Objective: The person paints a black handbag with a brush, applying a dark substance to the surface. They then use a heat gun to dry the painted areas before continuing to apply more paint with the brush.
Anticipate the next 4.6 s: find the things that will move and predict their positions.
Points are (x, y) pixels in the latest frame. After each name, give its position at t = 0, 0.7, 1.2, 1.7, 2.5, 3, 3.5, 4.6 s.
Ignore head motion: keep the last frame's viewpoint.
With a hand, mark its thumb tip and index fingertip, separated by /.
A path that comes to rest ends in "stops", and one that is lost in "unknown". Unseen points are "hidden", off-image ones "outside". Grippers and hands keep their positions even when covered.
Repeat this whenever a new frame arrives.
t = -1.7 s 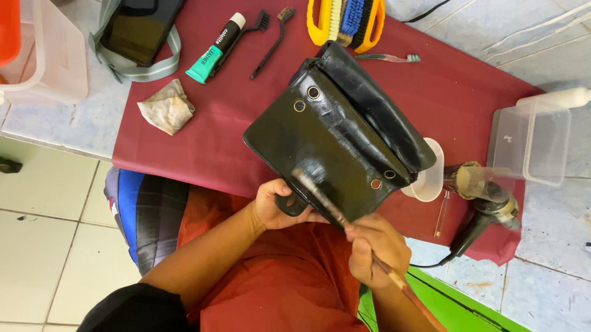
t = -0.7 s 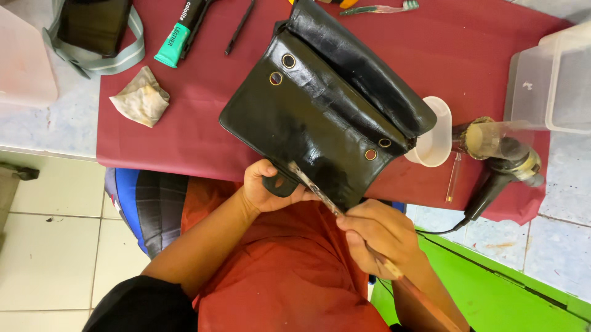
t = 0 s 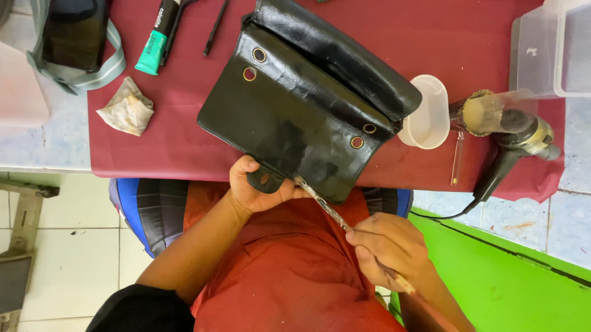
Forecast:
long wooden paintbrush: (377, 258) (426, 256) (394, 265) (388, 260) (411, 243) (420, 249) (417, 253) (414, 259)
right hand: (364, 245)/(353, 240) (414, 242)/(399, 237) (399, 263)/(385, 255) (393, 275)/(383, 262) (405, 240)/(394, 232) (407, 228)/(395, 224) (414, 240)/(401, 233) (405, 241)/(394, 235)

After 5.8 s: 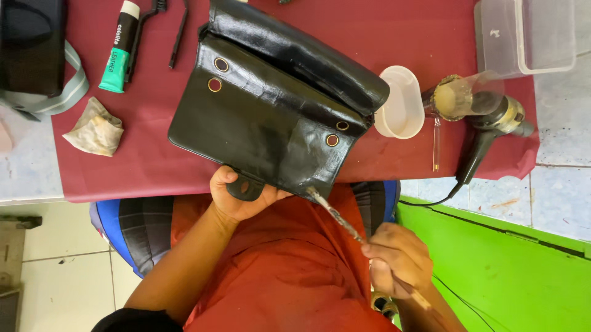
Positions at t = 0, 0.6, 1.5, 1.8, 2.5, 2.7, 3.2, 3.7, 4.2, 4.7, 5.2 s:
long wooden paintbrush: (383, 263) (373, 253) (389, 234) (384, 232) (366, 222) (363, 228) (366, 229) (367, 222) (388, 231) (564, 241) (532, 132)
left hand: (238, 176)/(274, 144) (236, 175)/(274, 145) (238, 174)/(275, 143) (237, 173)/(274, 144) (236, 169)/(271, 139) (235, 170)/(269, 139) (235, 169)/(268, 140) (238, 168)/(270, 139) (238, 165)/(274, 137) (234, 152)/(272, 130) (219, 152)/(292, 116)
right hand: (375, 253)/(365, 246) (369, 252)/(362, 243) (373, 234)/(365, 224) (371, 231)/(360, 223) (355, 213)/(349, 205) (355, 220)/(349, 215) (355, 211)/(350, 210) (353, 203)/(349, 203) (379, 212)/(373, 207) (547, 193)/(519, 199) (495, 103)/(507, 95)

